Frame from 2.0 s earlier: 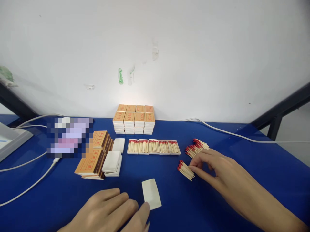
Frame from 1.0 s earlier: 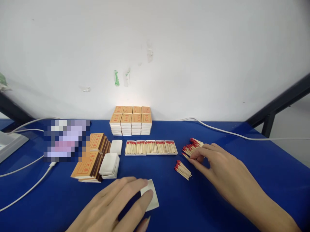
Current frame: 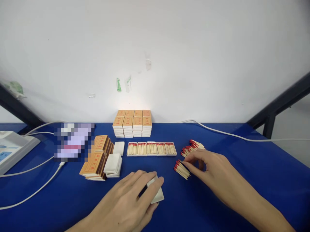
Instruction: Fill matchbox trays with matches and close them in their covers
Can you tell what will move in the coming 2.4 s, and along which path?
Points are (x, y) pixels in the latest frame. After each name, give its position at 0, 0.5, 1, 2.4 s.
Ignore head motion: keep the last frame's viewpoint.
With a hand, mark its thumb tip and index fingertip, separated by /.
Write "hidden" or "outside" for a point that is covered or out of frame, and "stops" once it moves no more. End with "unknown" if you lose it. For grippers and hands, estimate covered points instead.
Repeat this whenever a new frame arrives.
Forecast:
white matchbox tray: (156, 190) (157, 195) (158, 199) hidden
left hand: (150, 194)/(162, 180) (174, 188)/(177, 177) (146, 202)/(161, 190) unknown
right hand: (185, 161)/(186, 168) (189, 156)/(186, 160) (186, 160)/(187, 167) (191, 157)/(188, 161)

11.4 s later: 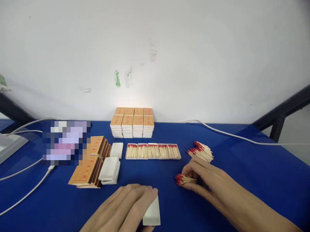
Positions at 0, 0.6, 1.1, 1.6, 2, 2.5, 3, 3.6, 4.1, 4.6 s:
white matchbox tray: hidden hidden (150, 207) (153, 206) (152, 206) (152, 206) (153, 206) (149, 199) (150, 198) (151, 197)
bunch of red-tipped matches: (186, 180) (186, 179) (186, 178) (158, 195) (154, 200) (152, 204) (152, 207) (148, 199) (150, 198) (151, 197)
right hand: (183, 179)/(184, 184) (183, 176)/(185, 181) (182, 174)/(185, 178) (159, 196)/(160, 199) (156, 201)/(154, 203) (151, 208)/(149, 201) (156, 200)/(158, 208) (155, 196)/(153, 199) (160, 185)/(154, 179) (154, 206)/(145, 189)

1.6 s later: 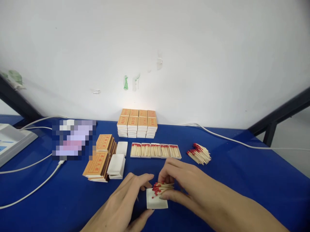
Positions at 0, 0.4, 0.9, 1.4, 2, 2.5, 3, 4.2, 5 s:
white matchbox tray: (157, 198) (156, 199) (156, 199) (157, 198) (153, 193) (154, 192) (155, 191) (157, 208) (155, 203)
bunch of red-tipped matches: (163, 188) (157, 195) (156, 197) (157, 199) (152, 193) (154, 192) (155, 191) (157, 208) (155, 203)
left hand: (142, 205)/(154, 180) (142, 206)/(155, 182) (143, 205)/(152, 178) (149, 202)/(158, 195) (149, 212)/(143, 177) (141, 205)/(151, 179) (134, 195)/(144, 176) (147, 204)/(150, 195) (147, 205)/(149, 197)
right hand: (164, 188)/(164, 192) (159, 196)/(157, 197) (155, 201)/(153, 195) (160, 193)/(162, 200) (159, 190)/(157, 193) (164, 180)/(158, 175) (158, 200)/(149, 184) (163, 175)/(157, 169) (158, 190)/(159, 194)

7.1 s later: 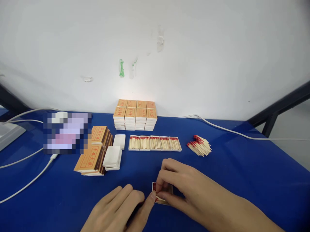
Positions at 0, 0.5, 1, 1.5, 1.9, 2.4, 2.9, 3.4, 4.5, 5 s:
small bunch of red-tipped matches: (184, 171) (184, 171) (183, 176) (185, 177) (184, 173) (161, 191) (160, 191) (162, 189) (162, 190) hidden
right hand: (159, 192)/(161, 200) (191, 171)/(185, 161) (183, 172)/(187, 180) (190, 177)/(188, 181) (194, 184)/(183, 177) (173, 190)/(170, 199) (165, 191)/(161, 196) (169, 192)/(162, 193) (168, 186)/(162, 193) (196, 150)/(193, 153)

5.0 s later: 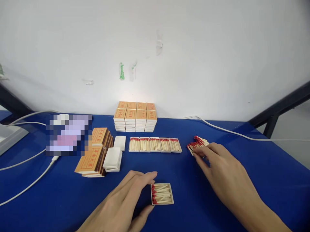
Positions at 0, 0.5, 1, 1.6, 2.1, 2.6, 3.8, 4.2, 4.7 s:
white matchbox tray: (162, 194) (162, 194) (162, 195) (161, 193) (161, 195) (161, 193) (160, 185) (159, 189) (156, 189)
few red-tipped matches: hidden (193, 151) (191, 156) (166, 197) (161, 192) (160, 191) (159, 185) hidden hidden
left hand: (148, 202)/(160, 176) (147, 203)/(159, 176) (145, 202)/(159, 177) (144, 200)/(157, 174) (147, 199)/(159, 185) (143, 194)/(159, 180) (143, 200)/(157, 174) (143, 196)/(157, 175) (143, 197)/(156, 176)
right hand: (196, 151)/(194, 154) (190, 149)/(195, 152) (194, 157)/(196, 164) (182, 188)/(176, 199) (166, 190)/(165, 196) (166, 195)/(166, 196) (167, 189)/(162, 194) (170, 196)/(166, 190) (175, 179)/(176, 179)

